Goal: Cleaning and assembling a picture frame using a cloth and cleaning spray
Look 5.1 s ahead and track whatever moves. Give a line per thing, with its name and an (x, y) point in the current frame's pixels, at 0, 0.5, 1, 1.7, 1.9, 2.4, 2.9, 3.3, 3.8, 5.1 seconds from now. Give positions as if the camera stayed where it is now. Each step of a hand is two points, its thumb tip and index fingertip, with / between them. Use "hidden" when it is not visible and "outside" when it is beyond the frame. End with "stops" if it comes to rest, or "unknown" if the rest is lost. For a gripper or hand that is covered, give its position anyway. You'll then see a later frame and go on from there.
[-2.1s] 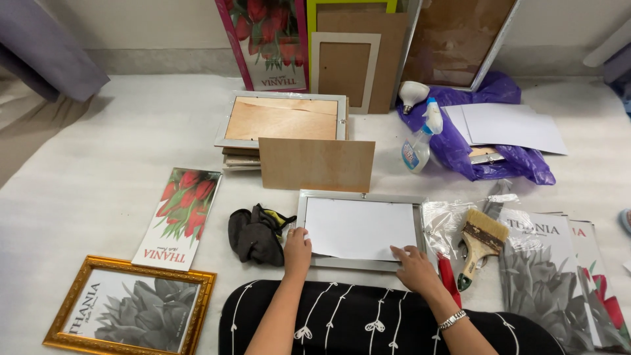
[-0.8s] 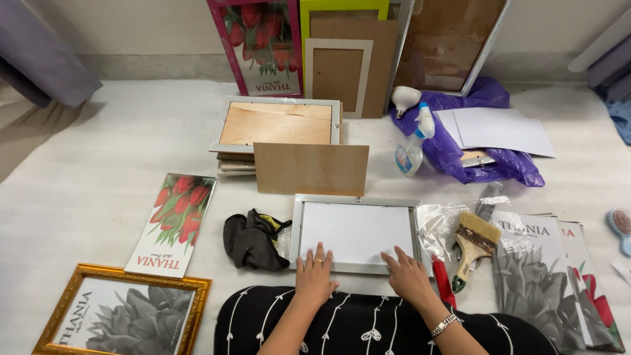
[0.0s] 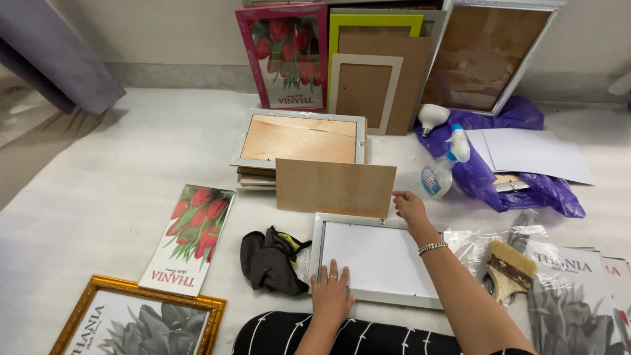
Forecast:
plywood backing board: (334, 188) (334, 188) (334, 188) (334, 188) (334, 188) (334, 188) (334, 188) (334, 188) (334, 188) (387, 206)
wide wooden paintbrush: (509, 275) (500, 289) (513, 278) (564, 310) stops
clear plastic sheet: (493, 254) (493, 254) (493, 254) (493, 254) (504, 269) (402, 264) (383, 262) (382, 263) (381, 261) (392, 265)
left hand: (352, 296)/(344, 267) (350, 285)/(339, 265) (341, 280)/(333, 266) (338, 278)/(332, 267) (338, 278)/(333, 267) (344, 267)/(337, 261) (335, 272)/(324, 249) (343, 276)/(343, 260) (338, 273)/(335, 254) (299, 255)/(297, 249)
right hand: (397, 199)/(391, 196) (497, 246)/(497, 245) (494, 287)/(521, 279) (513, 279)/(533, 290) (515, 288)/(525, 290) (401, 269)/(398, 268) (415, 270)/(410, 257) (419, 281)/(415, 267) (428, 279)/(426, 263) (457, 210)/(457, 203)

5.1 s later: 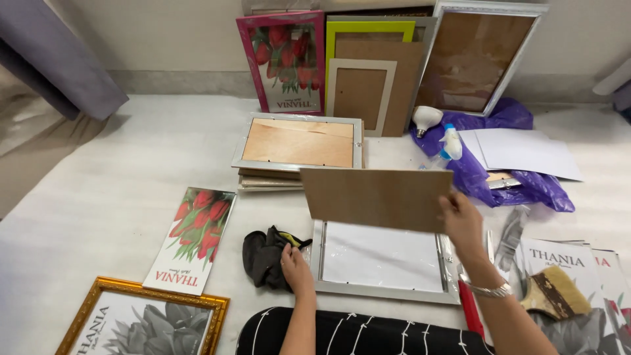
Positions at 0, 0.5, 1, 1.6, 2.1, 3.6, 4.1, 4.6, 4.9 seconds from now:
plywood backing board: (377, 199) (385, 260) (381, 257) (376, 253) stops
left hand: (294, 251)/(291, 245) (319, 262)/(318, 258) (320, 263)/(315, 255) (332, 282)/(315, 255) (337, 279)/(317, 252) (395, 312)/(402, 291) (405, 309)/(406, 286) (403, 306)/(407, 286) (396, 312)/(409, 285)
right hand: (443, 202)/(444, 195) (448, 262)/(460, 256) (436, 266)/(443, 253) (434, 272)/(435, 256) (417, 287)/(420, 258) (419, 286)/(426, 259) (419, 286)/(422, 265) stops

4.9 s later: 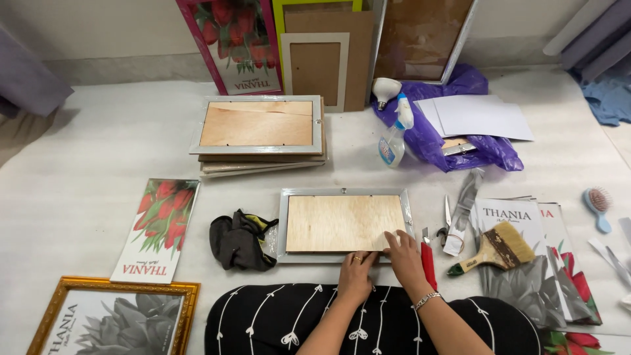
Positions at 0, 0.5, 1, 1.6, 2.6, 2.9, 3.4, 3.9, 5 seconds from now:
left hand: (364, 278)/(375, 252) (365, 272)/(376, 250) (335, 274)/(332, 262) (313, 270)/(310, 252) (307, 262)/(306, 250) (305, 253)/(289, 238) (319, 245)/(319, 241) (371, 269)/(373, 251) (374, 269)/(375, 250)
right hand: (386, 250)/(387, 233) (386, 250)/(388, 233) (385, 250)/(388, 233) (361, 248)/(361, 233) (363, 248)/(361, 238) (373, 245)/(374, 228) (394, 247)/(398, 227) (396, 247)/(398, 228) (395, 246)/(393, 233)

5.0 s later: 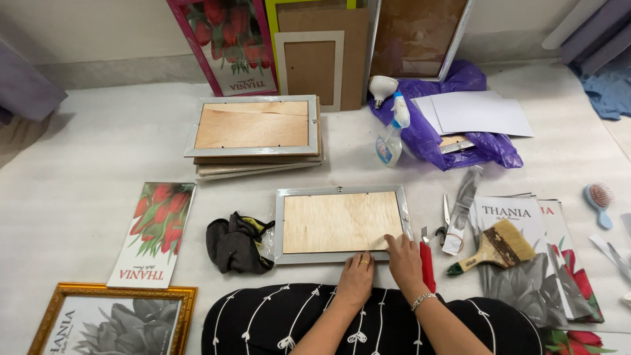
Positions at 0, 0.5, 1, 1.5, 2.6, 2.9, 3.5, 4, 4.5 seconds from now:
left hand: (369, 273)/(370, 253) (353, 254)/(365, 229) (365, 237)/(370, 221) (364, 227)/(372, 219) (363, 225)/(372, 219) (365, 230)/(373, 220) (358, 252)/(364, 233) (354, 257)/(362, 238) (356, 270)/(347, 248)
right hand: (390, 249)/(388, 235) (406, 236)/(403, 234) (423, 216)/(411, 222) (402, 232)/(405, 222) (384, 230)/(393, 218) (339, 266)/(341, 251) (416, 236)/(421, 235) (389, 253)/(393, 225) (381, 241)/(375, 230)

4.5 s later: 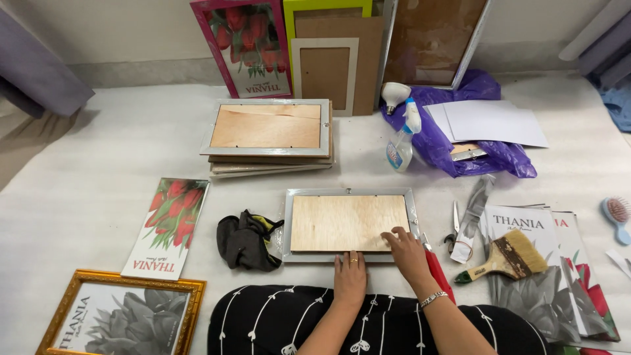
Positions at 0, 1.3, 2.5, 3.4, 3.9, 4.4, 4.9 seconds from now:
left hand: (365, 274)/(357, 251) (358, 272)/(356, 252) (369, 271)/(371, 260) (299, 246)/(294, 229) (302, 247)/(302, 235) (342, 287)/(336, 251) (298, 248)/(279, 244)
right hand: (392, 245)/(385, 234) (381, 252)/(381, 234) (399, 254)/(395, 234) (398, 254)/(411, 233) stops

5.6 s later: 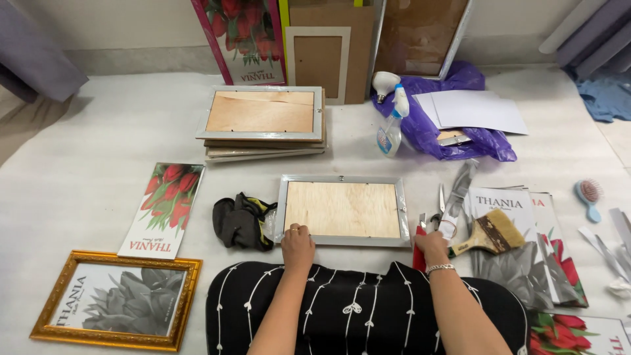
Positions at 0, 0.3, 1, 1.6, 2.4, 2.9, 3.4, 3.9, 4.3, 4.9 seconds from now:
left hand: (310, 241)/(305, 234) (304, 237)/(304, 232) (294, 225)/(282, 212) (291, 223)/(277, 210) (293, 225)/(278, 210) (293, 224)/(278, 209) (293, 223)/(279, 207) (293, 223)/(281, 206) (294, 223)/(283, 206) (299, 222)/(284, 204)
right hand: (418, 237)/(433, 237) (411, 235)/(425, 230) (395, 226)/(396, 221) (308, 239)/(315, 236) (346, 231)/(349, 228) (370, 243)/(375, 240) (369, 232)/(378, 220) (388, 219)/(396, 211) (386, 218)/(394, 211) (314, 191)/(314, 184)

